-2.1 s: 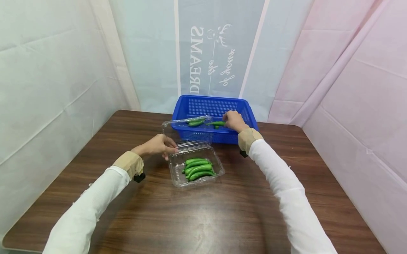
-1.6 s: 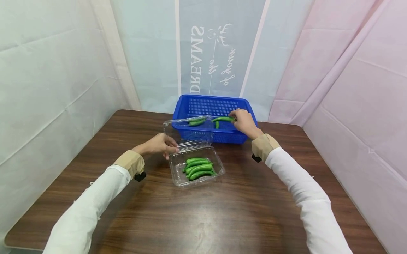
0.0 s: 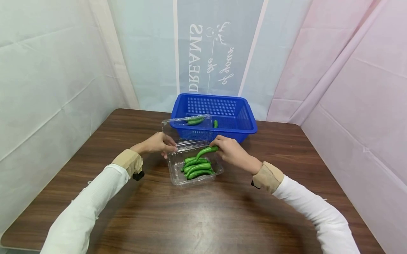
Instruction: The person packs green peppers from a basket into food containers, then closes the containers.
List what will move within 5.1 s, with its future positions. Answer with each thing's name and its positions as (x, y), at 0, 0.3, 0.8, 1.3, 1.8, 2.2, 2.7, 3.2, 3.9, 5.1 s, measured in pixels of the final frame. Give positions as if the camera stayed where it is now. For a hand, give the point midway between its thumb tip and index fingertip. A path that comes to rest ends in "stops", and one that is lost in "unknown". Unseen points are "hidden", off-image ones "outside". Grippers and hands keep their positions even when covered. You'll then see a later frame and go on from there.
long curved green pepper: (205, 150) (200, 155) (199, 161) stops
right hand: (216, 150) (210, 156) (208, 160) (219, 145) (223, 124) (219, 114) (217, 117) (215, 119) (213, 123) (220, 125)

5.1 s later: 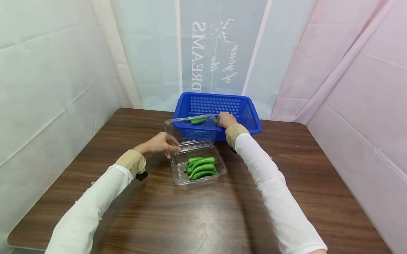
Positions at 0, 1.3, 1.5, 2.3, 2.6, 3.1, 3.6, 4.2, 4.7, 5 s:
green pepper: (216, 121) (223, 106) (222, 108) (200, 145) (197, 154) (196, 156) (196, 159) stops
right hand: (223, 125) (230, 107) (230, 110) (209, 144) (205, 154) (203, 156) (204, 156) (208, 153) (211, 135) (219, 118)

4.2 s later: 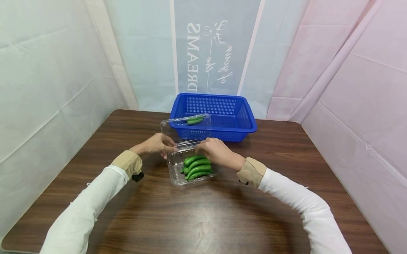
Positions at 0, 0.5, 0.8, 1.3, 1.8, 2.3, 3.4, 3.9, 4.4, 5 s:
right hand: (204, 152) (206, 134) (213, 118) (217, 111) (209, 117) (210, 122) (206, 124) (206, 126) (208, 126) (210, 127)

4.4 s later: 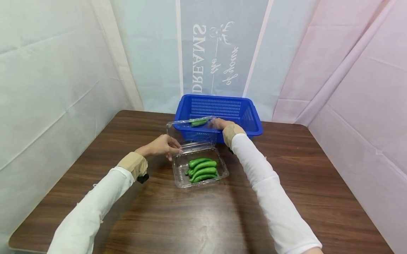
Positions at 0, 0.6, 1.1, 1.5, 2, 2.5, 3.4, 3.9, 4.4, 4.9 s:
green pepper: hidden hidden (210, 122) (217, 118) (222, 114) (225, 120) (204, 157) (200, 173) (201, 178) (203, 179)
right hand: (212, 127) (215, 128) (220, 125) (226, 123) (231, 121) (233, 128) (216, 161) (213, 174) (214, 178) (213, 172)

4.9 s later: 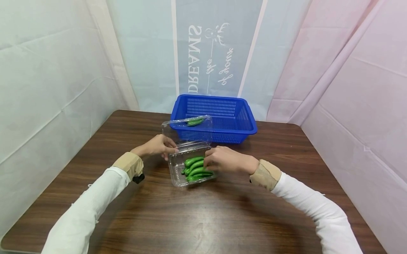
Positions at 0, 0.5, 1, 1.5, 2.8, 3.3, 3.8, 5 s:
green pepper: (195, 122) (195, 122) (195, 122) (195, 122) (195, 122) (196, 125) (197, 127) (208, 117)
right hand: (208, 171) (218, 144) (226, 128) (216, 119) unknown

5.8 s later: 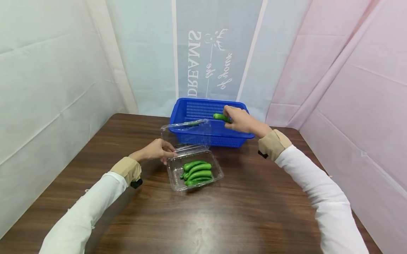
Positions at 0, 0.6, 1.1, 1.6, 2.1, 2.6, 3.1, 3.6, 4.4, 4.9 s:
green pepper: (222, 117) (213, 143) (200, 160) (194, 158) stops
right hand: (228, 122) (221, 145) (207, 162) (201, 159) (203, 159) (208, 156) (220, 128) (209, 116) (202, 115) (200, 123)

